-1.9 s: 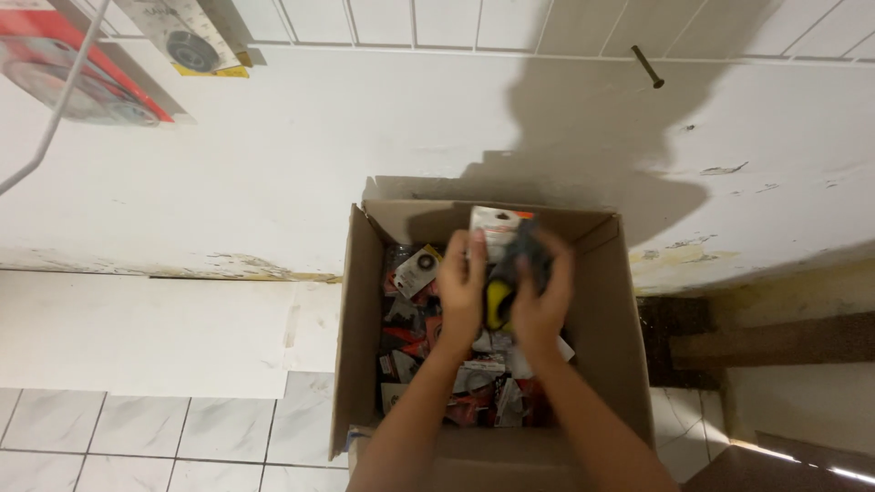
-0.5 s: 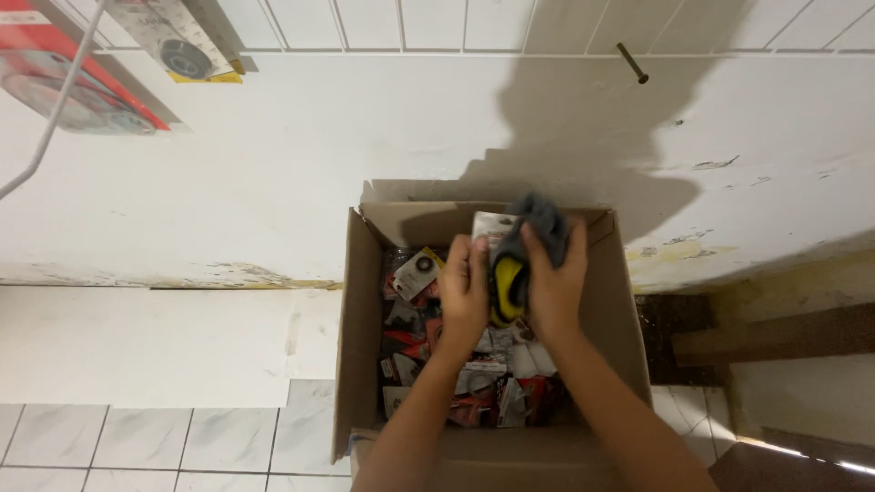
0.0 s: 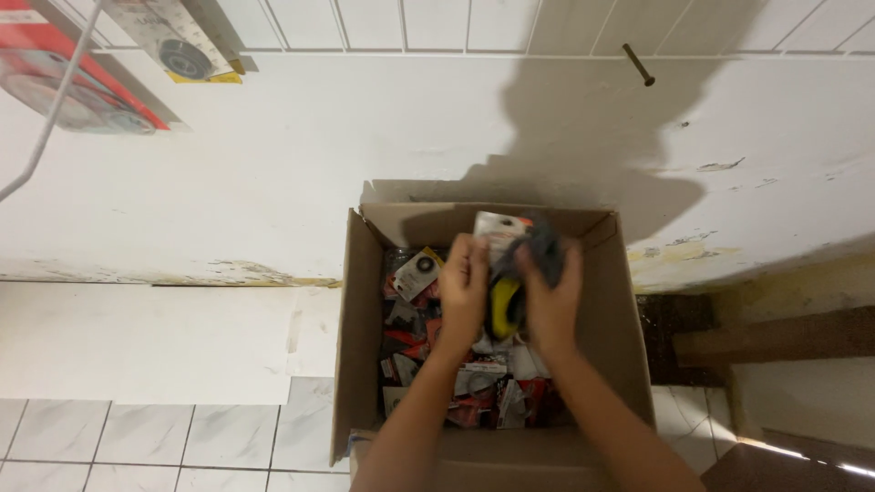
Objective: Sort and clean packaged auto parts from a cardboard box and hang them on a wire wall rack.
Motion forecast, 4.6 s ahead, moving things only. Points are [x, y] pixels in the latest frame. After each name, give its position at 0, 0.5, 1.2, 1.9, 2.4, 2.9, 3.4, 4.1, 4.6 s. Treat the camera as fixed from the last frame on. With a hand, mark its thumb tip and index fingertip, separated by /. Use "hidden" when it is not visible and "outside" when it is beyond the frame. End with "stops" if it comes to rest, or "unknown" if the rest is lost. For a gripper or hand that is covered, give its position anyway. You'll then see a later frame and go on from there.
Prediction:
white and yellow carded bearing pack: [498, 249] [516, 268] [525, 266] [518, 273] [488, 267] [506, 292] [534, 260] [503, 256] [497, 256]
grey and yellow cleaning cloth: [522, 273] [548, 280] [565, 271] [613, 259] [554, 265] [546, 278] [564, 271] [558, 263] [525, 272]
left hand: [483, 240]/[493, 256] [486, 244]/[503, 261] [518, 278]/[507, 264] [518, 283]/[509, 261] [493, 251]/[486, 246] [518, 277]/[513, 243] [507, 273]/[502, 245] [483, 247]/[492, 249] [481, 250]/[494, 252]
right hand: [524, 247]/[540, 244] [553, 246]/[565, 250] [551, 255]/[591, 248] [616, 231]/[644, 236] [554, 248]/[591, 239] [550, 248]/[559, 246] [573, 239]/[579, 240] [556, 262]/[574, 245] [539, 261]/[540, 234]

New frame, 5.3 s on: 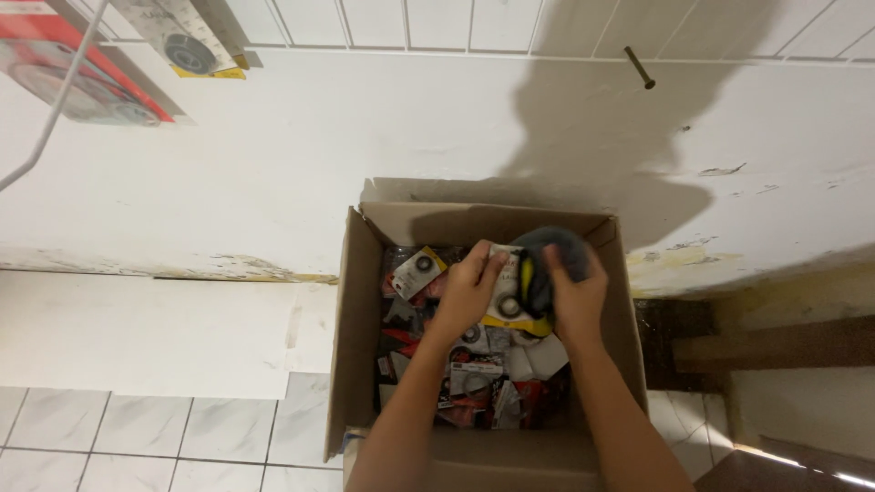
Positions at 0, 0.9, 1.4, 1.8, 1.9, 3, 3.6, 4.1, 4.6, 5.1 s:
white and yellow carded bearing pack: [510, 290] [475, 266] [471, 258] [488, 255] [497, 257] [518, 255] [495, 228] [459, 229] [430, 221] [491, 239]
grey and yellow cleaning cloth: [550, 271] [535, 280] [489, 264] [511, 290] [521, 285] [545, 244] [540, 261] [493, 247] [535, 236] [529, 248]
left hand: [502, 254]/[505, 262] [451, 238]/[469, 235] [464, 246]/[489, 245] [495, 246]/[480, 215] [485, 240]/[478, 209] [502, 236]/[509, 241] [499, 234]/[506, 232] [508, 253]/[479, 225] [451, 227]/[444, 218] [499, 240]/[488, 226]
right hand: [537, 248]/[549, 245] [531, 275]/[541, 256] [488, 302]/[486, 260] [512, 295]/[516, 267] [509, 279]/[517, 265] [539, 271]/[552, 232] [561, 254]/[582, 238] [521, 296]/[510, 248] [633, 238]/[625, 237] [495, 294]/[503, 252]

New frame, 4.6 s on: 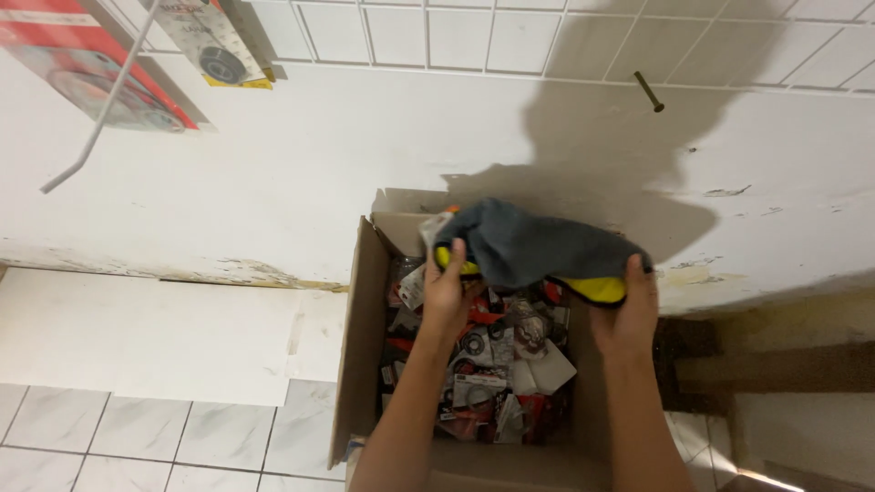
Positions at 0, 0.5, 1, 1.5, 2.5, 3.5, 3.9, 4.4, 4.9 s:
white and yellow carded bearing pack: [437, 232] [498, 251] [511, 272] [516, 275] [507, 278] [504, 280] [506, 277] [522, 263] [491, 269]
grey and yellow cleaning cloth: [540, 250] [535, 261] [541, 273] [562, 277] [536, 271] [531, 272] [532, 272] [503, 297] [512, 284]
left hand: [459, 238]/[452, 229] [506, 252]/[494, 239] [518, 261]/[509, 241] [521, 256]/[520, 234] [493, 246]/[518, 257] [495, 244]/[507, 260] [492, 253]/[514, 255] [518, 283]/[520, 269] [474, 231]/[492, 243]
right hand: [636, 255]/[628, 254] [501, 305]/[509, 264] [525, 287]/[550, 262] [544, 275]/[569, 258] [537, 307]/[524, 259] [538, 307]/[520, 270] [551, 311]/[522, 265] [513, 326]/[495, 291] [538, 325]/[510, 270]

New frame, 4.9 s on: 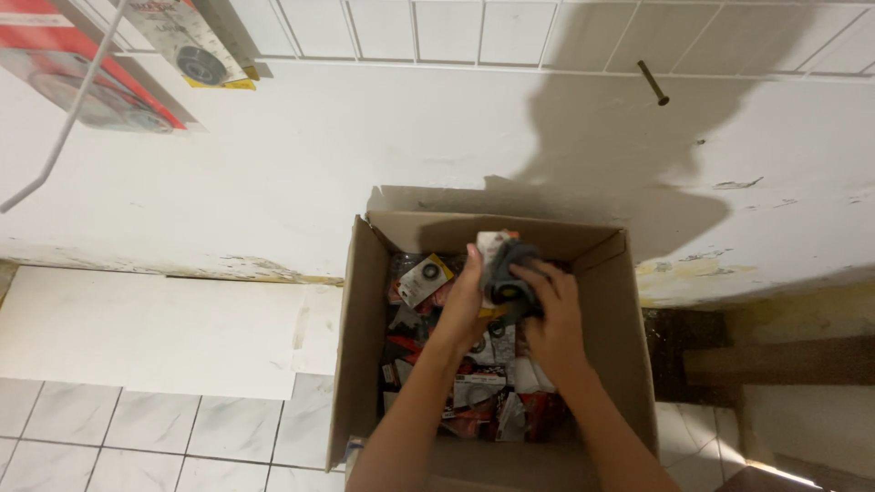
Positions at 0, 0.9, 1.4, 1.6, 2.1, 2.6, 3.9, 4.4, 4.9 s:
white and yellow carded bearing pack: [491, 265] [462, 260] [459, 260] [480, 257] [492, 272] [524, 255] [487, 265] [512, 267] [540, 270]
grey and yellow cleaning cloth: [513, 280] [479, 317] [511, 291] [514, 292] [540, 280] [553, 282] [544, 270] [480, 316] [508, 294]
left hand: [472, 227]/[492, 238] [436, 241]/[455, 212] [417, 240]/[442, 213] [448, 248]/[478, 218] [463, 248]/[492, 219] [519, 264]/[515, 245] [485, 270]/[507, 261] [480, 271]/[500, 264] [507, 308]/[515, 277]
right hand: [539, 321]/[510, 266] [510, 341]/[467, 317] [529, 325]/[499, 288] [531, 310]/[523, 272] [540, 299]/[539, 262] [525, 290]/[540, 277] [543, 310]/[531, 261] [500, 354]/[474, 310] [516, 314]/[499, 295]

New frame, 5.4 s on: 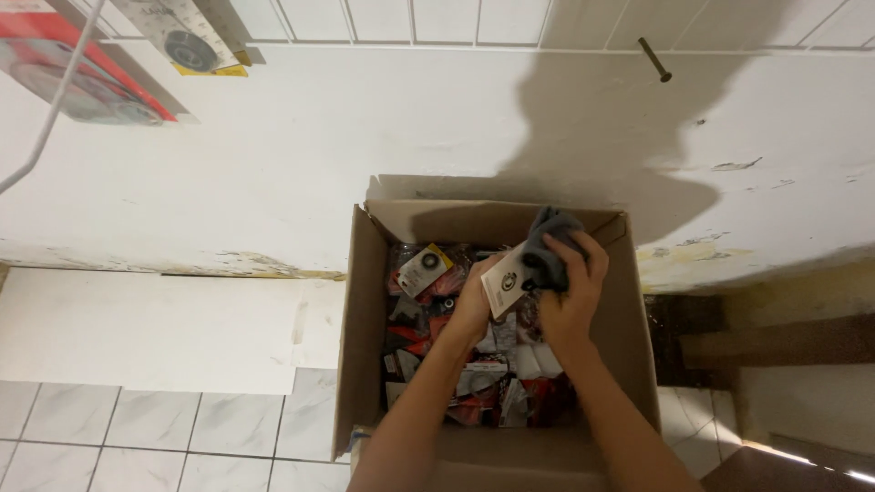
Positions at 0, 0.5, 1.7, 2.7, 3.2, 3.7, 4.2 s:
white and yellow carded bearing pack: [510, 277] [503, 246] [514, 263] [498, 264] [535, 255] [529, 247] [486, 264]
grey and yellow cleaning cloth: [551, 249] [492, 289] [479, 302] [544, 249] [503, 295] [490, 278] [510, 222]
left hand: [504, 249]/[519, 259] [515, 244]/[524, 254] [509, 263]/[517, 265] [501, 254]/[520, 243] [503, 258]/[517, 259] [498, 261]/[515, 256] [493, 244]/[509, 238]
right hand: [544, 294]/[538, 249] [497, 330]/[485, 286] [505, 318]/[484, 283] [530, 287]/[534, 247] [508, 312]/[504, 284] [488, 313]/[487, 269] [498, 254]/[495, 220]

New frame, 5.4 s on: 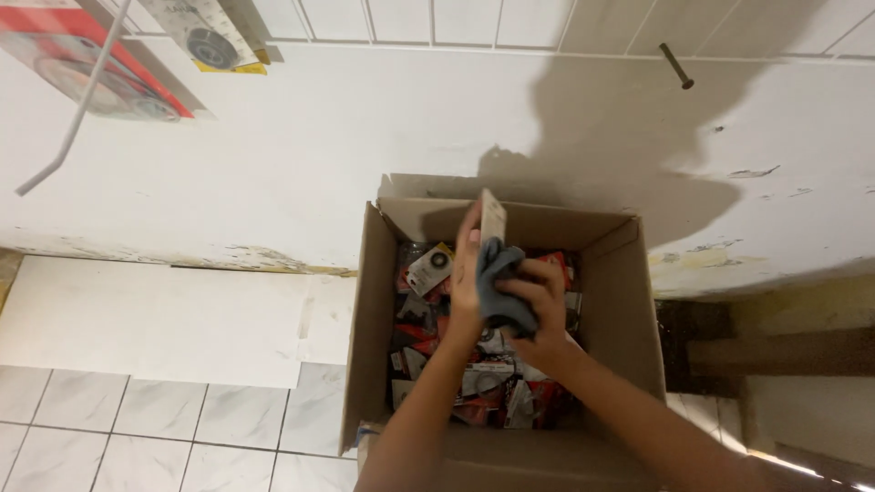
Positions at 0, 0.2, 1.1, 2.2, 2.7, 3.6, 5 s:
white and yellow carded bearing pack: [492, 230] [519, 255] [490, 226] [516, 227] [499, 228] [520, 261] [350, 230]
grey and yellow cleaning cloth: [505, 284] [555, 226] [585, 240] [545, 242] [515, 280] [542, 251] [439, 456]
left hand: [475, 233]/[492, 207] [520, 251]/[501, 209] [477, 230]/[485, 214] [507, 231]/[507, 220] [494, 228]/[497, 215] [503, 256]/[516, 239] [308, 217]/[332, 210]
right hand: [493, 304]/[504, 268] [534, 246]/[537, 233] [560, 266]/[573, 243] [551, 249]/[551, 218] [519, 295]/[509, 256] [545, 276]/[536, 237] [392, 247]/[399, 231]

